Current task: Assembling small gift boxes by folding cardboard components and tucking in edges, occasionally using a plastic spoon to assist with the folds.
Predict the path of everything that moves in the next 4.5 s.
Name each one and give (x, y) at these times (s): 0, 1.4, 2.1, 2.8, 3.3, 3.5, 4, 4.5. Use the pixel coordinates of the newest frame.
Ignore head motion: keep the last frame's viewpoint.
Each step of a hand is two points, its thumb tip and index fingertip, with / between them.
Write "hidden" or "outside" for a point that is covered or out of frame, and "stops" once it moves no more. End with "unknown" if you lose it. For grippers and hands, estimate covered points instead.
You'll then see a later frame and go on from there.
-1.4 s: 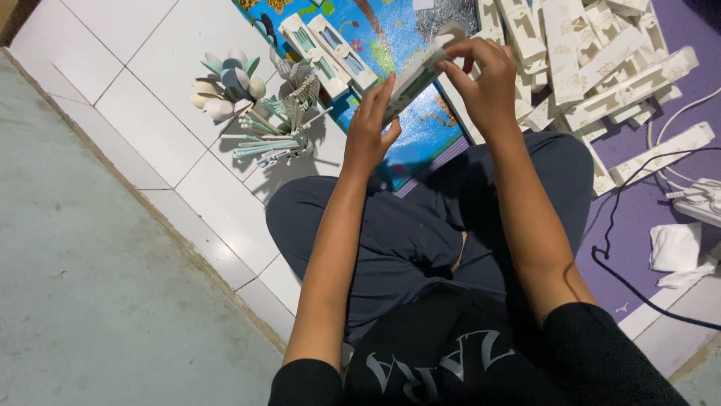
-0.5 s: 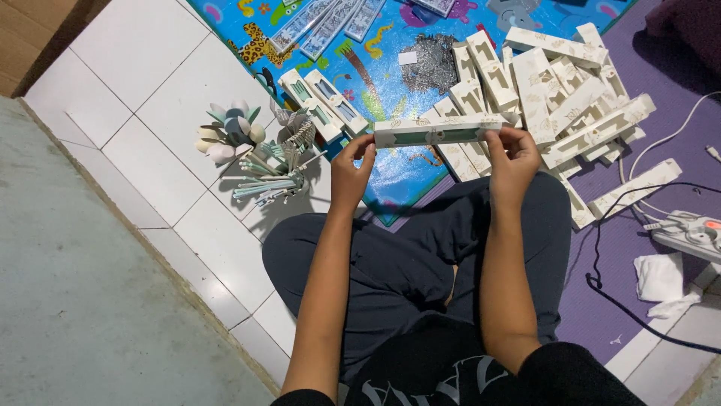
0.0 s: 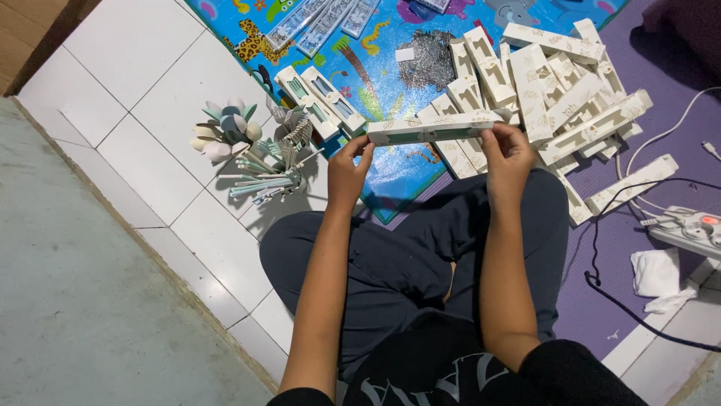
right hand: (483, 129)/(487, 125) (479, 135)/(484, 123) (471, 140)/(478, 138) (469, 140)/(470, 132) (466, 143)/(469, 138) (467, 142)/(468, 137) (468, 142)/(468, 134) (470, 142)/(473, 132)

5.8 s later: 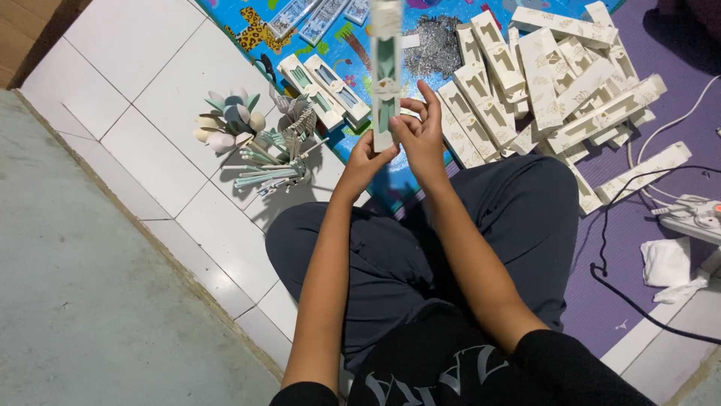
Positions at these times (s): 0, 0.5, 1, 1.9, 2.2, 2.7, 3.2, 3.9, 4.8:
white windowed gift box with green cutlery: (386, 79) (394, 95) (396, 94) (367, 93) (361, 97) (366, 100) (364, 104) (364, 98) (381, 105)
left hand: (399, 148)/(391, 139) (389, 132)/(379, 106) (389, 134)/(383, 106) (366, 127)/(353, 109) (370, 124)/(354, 108) (363, 121)/(351, 105) (362, 124)/(351, 109) (363, 129)/(355, 113) (384, 136)/(364, 111)
right hand: (394, 118)/(422, 83) (402, 133)/(409, 108) (409, 137)/(412, 108) (326, 122)/(314, 104) (279, 144)/(264, 136) (258, 149)/(245, 143) (264, 158)/(246, 151) (255, 144)/(252, 143) (581, 94)/(593, 79)

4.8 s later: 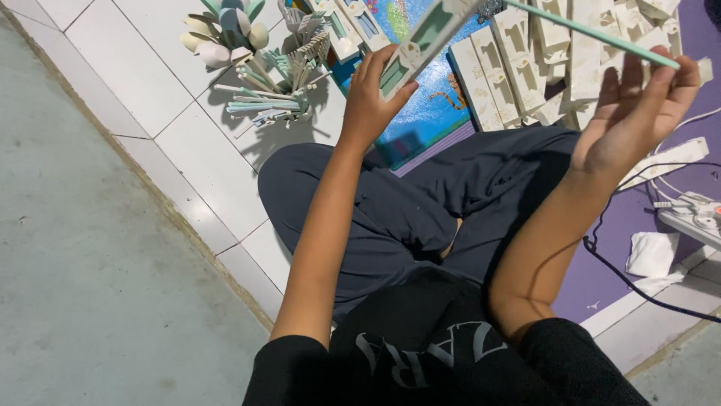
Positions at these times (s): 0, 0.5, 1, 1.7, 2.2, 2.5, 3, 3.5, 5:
white windowed gift box with green cutlery: (419, 45) (437, 60) (439, 67) (445, 66) (442, 68) (438, 64) (431, 56) (400, 54) (378, 63)
mint green plastic chopstick: (590, 33) (605, 52) (571, 51) (562, 44) (551, 58) (544, 58) (523, 54) (491, 56) (474, 70)
left hand: (414, 86)/(398, 49) (415, 94)/(416, 52) (418, 96)/(421, 55) (418, 97)/(423, 54) (420, 87)/(412, 53) (407, 83)/(410, 51) (407, 75)/(372, 35) (370, 64)/(321, 37) (386, 70)/(302, 58)
right hand: (663, 76)/(683, 61) (684, 81)/(700, 68) (665, 59)/(665, 46) (650, 51)/(646, 43) (635, 56)/(637, 51) (631, 61)/(632, 56) (587, 69)/(587, 64) (552, 72)/(552, 68) (542, 80)/(540, 76)

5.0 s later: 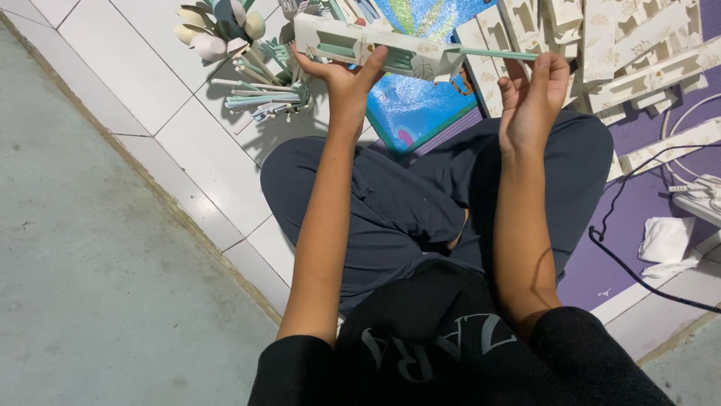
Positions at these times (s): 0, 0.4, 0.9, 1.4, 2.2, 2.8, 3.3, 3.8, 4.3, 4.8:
white windowed gift box with green cutlery: (372, 47) (356, 44) (354, 44) (352, 45) (348, 39) (333, 27) (331, 26) (331, 23) (332, 24) (336, 26)
mint green plastic chopstick: (473, 52) (457, 58) (446, 65) (446, 59) (437, 71) (426, 69) (428, 60) (428, 57) (425, 58) (426, 63)
left hand: (379, 55)/(292, 45) (367, 52)/(280, 49) (366, 52)/(276, 47) (366, 51)/(272, 50) (373, 51)/(277, 43) (364, 47)/(303, 27) (361, 44)/(317, 22) (363, 42)/(336, 30) (365, 44)/(339, 35) (369, 46)/(345, 38)
right hand: (545, 60)/(542, 55) (540, 62)/(538, 57) (525, 62)/(517, 53) (531, 63)/(525, 55) (487, 72)/(487, 60) (489, 73)/(488, 67) (491, 73)/(488, 66) (485, 69)/(482, 60) (481, 71)/(479, 64) (476, 71)/(475, 63)

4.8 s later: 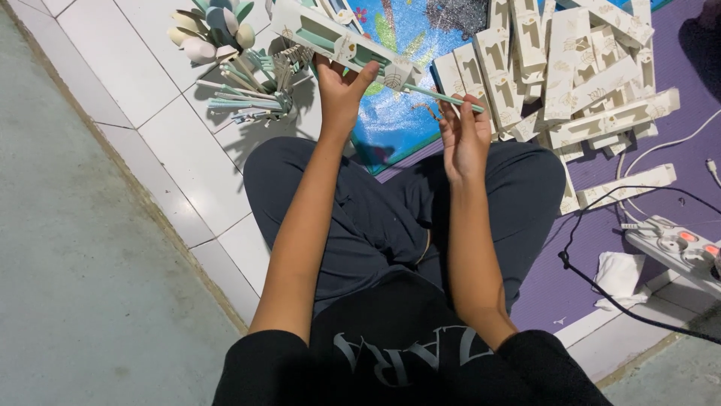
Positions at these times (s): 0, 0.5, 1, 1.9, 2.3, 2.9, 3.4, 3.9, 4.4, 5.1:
white windowed gift box with green cutlery: (344, 46) (342, 48) (341, 48) (355, 54) (353, 56) (359, 56) (356, 56) (359, 56) stops
left hand: (373, 68)/(350, 58) (372, 69)/(349, 52) (371, 69)/(346, 54) (383, 76)/(358, 55) (374, 74)/(356, 55) (378, 72)/(363, 61) (376, 70)/(364, 67) stops
right hand: (467, 104)/(466, 97) (474, 104)/(470, 98) (474, 105)/(472, 99) (459, 105)/(460, 98) (455, 106)/(455, 99) (450, 107)/(449, 100) (443, 108)/(448, 102) (452, 108)/(452, 98) (456, 105)/(449, 102) (447, 109)/(447, 103)

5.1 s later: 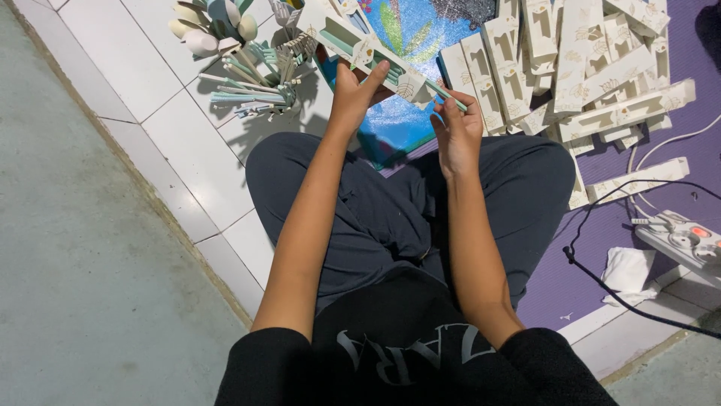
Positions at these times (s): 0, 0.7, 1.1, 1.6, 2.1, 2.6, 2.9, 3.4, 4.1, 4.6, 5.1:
white windowed gift box with green cutlery: (364, 52) (362, 51) (373, 58) (375, 59) (370, 57) (370, 59) (380, 65) (456, 16) (432, 50) (427, 52) (419, 58)
left hand: (384, 67)/(369, 62) (384, 65)/(362, 74) (392, 74)/(376, 65) (395, 76)/(378, 64) (391, 72)/(373, 63) (392, 75)/(382, 68) (402, 83)/(397, 74) (397, 71)/(375, 44) (410, 83)/(409, 63) (407, 75)/(408, 58) (405, 74)/(403, 61)
right hand: (450, 102)/(450, 95) (446, 101)/(445, 94) (436, 103)/(442, 98) (432, 101)/(436, 96) (427, 102)/(423, 88) (417, 106)/(427, 89) (426, 91)/(432, 81) (525, 2)/outside (455, 13)/outside (453, 10)/outside (451, 18)/outside

